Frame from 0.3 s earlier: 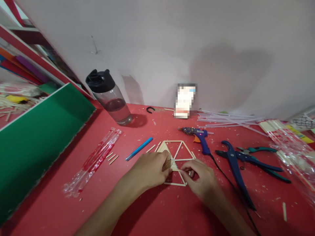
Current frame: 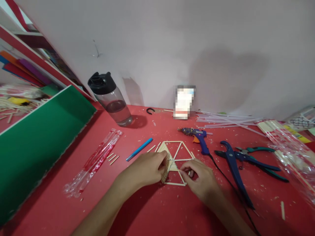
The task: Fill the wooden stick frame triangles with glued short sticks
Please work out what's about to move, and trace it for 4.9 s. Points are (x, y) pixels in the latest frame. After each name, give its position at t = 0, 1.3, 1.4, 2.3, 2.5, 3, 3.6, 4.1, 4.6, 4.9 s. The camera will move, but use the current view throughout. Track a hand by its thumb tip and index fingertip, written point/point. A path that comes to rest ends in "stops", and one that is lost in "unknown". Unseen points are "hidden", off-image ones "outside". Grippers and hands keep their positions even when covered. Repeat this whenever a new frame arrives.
blue pen: (140, 149) (140, 149) (140, 149) (168, 142) (190, 161) (196, 175) (203, 166) (188, 162) stops
short wooden stick: (178, 170) (182, 170) (182, 170) (182, 164) (182, 165) (182, 169) (182, 174) (178, 173) stops
left hand: (163, 169)/(165, 171) (169, 171)/(172, 170) (169, 171)/(171, 171) (161, 149)/(161, 150) (181, 168)/(180, 164) (189, 181)/(190, 169) (130, 162)/(138, 161) (164, 169)/(165, 171) (161, 172)/(167, 172) (162, 171)/(166, 171)
right hand: (182, 170)/(183, 174) (182, 171)/(181, 171) (183, 171)/(180, 171) (188, 166)/(193, 171) (190, 170)/(193, 165) (189, 173)/(190, 166) (198, 164)/(194, 160) (182, 170)/(178, 171) (182, 171)/(179, 174) (183, 170)/(181, 176)

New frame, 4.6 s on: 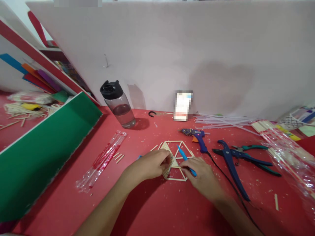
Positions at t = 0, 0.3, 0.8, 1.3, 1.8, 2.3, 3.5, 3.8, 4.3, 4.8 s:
blue pen: (187, 161) (187, 161) (188, 159) (194, 157) (195, 166) (197, 168) (196, 167) (200, 167) (194, 174) (193, 174)
left hand: (163, 168)/(169, 168) (165, 168)/(168, 168) (170, 167)/(170, 166) (171, 165)/(169, 166) (172, 166)/(170, 166) (172, 166)/(170, 166) (171, 166)/(170, 166) (171, 166)/(170, 166) (170, 166)/(172, 167) (138, 159)/(140, 159)
right hand: (183, 167)/(180, 171) (184, 167)/(182, 172) (183, 167)/(182, 170) (187, 164)/(184, 162) (183, 164)/(185, 165) (184, 166)/(189, 170) (184, 167)/(189, 171) (187, 163)/(186, 164) (182, 168)/(179, 168) (182, 168)/(179, 168)

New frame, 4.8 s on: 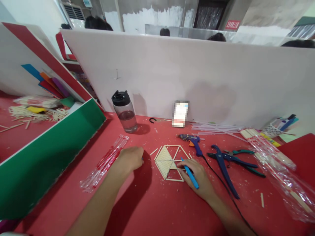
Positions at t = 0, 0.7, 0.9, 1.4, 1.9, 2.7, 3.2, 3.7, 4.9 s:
blue pen: (190, 174) (201, 163) (200, 163) (199, 157) (192, 156) (149, 144) (145, 153) stops
small blue pen cap: (143, 159) (173, 159) (175, 160) (178, 160) hidden hidden hidden (134, 161) (134, 161)
left hand: (139, 160)/(142, 161) (173, 160)/(171, 162) (175, 162)/(173, 163) (176, 160)/(176, 161) (182, 158)/(188, 158) (145, 146)/(146, 148) (160, 156)/(161, 157) (168, 168)/(170, 169) (170, 168)/(170, 167)
right hand: (180, 169)/(177, 169) (188, 160)/(188, 163) (186, 162)/(185, 163) (191, 159)/(190, 159) (189, 160)/(186, 157) (180, 168)/(181, 170) (180, 169)/(179, 171) (180, 168)/(179, 172) (190, 156)/(189, 156)

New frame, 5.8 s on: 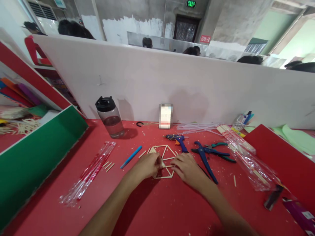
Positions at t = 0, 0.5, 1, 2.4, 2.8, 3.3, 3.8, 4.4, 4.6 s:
blue-handled cutters: (204, 157) (204, 157) (204, 157) (178, 159) (176, 159) (174, 159) stops
short wooden stick: (167, 167) (166, 166) (160, 160) (156, 154) (157, 155) (156, 155) stops
left hand: (160, 167)/(159, 166) (162, 164)/(162, 163) (167, 166)/(169, 163) (163, 158)/(168, 149) (158, 161)/(168, 154) (157, 162)/(168, 156) stops
right hand: (173, 167)/(172, 166) (172, 163)/(171, 166) (173, 155)/(169, 154) (180, 160)/(178, 163) (176, 160)/(175, 163) (174, 160)/(180, 167) stops

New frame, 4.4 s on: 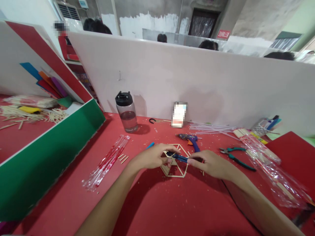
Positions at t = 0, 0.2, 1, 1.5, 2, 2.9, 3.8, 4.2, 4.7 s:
blue-handled cutters: (186, 160) (186, 160) (180, 159) (181, 159) (182, 160) (217, 159) stops
short wooden stick: (168, 155) (168, 155) (165, 154) (165, 154) (165, 155) (180, 181) (169, 155) (169, 152) (177, 155)
left hand: (169, 162)/(182, 156) (169, 161)/(182, 157) (160, 161)/(177, 157) (162, 161)/(178, 155) (164, 161)/(178, 156) (172, 185)/(189, 189) (168, 156)/(170, 157) (172, 155)/(171, 152) (172, 156)/(175, 155)
right hand: (187, 160)/(193, 169) (186, 161)/(192, 169) (183, 158)/(186, 163) (183, 157)/(187, 163) (184, 157)/(189, 163) (212, 156)/(218, 151) (186, 126)/(185, 116) (175, 152)/(173, 153) (181, 155)/(181, 159)

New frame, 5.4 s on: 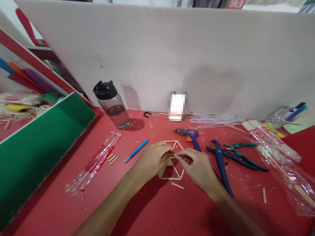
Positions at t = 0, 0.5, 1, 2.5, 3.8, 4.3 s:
short wooden stick: (174, 156) (174, 157) (174, 158) (170, 167) stops
left hand: (168, 153)/(174, 157) (168, 156)/(171, 160) (168, 157)/(171, 162) (159, 163)/(163, 162) (164, 165)/(163, 165) (162, 165)/(164, 164)
right hand: (177, 157)/(176, 160) (179, 158)/(175, 159) (177, 158)/(176, 160) (175, 166)/(174, 171) (172, 164)/(170, 164) (175, 166)/(171, 164)

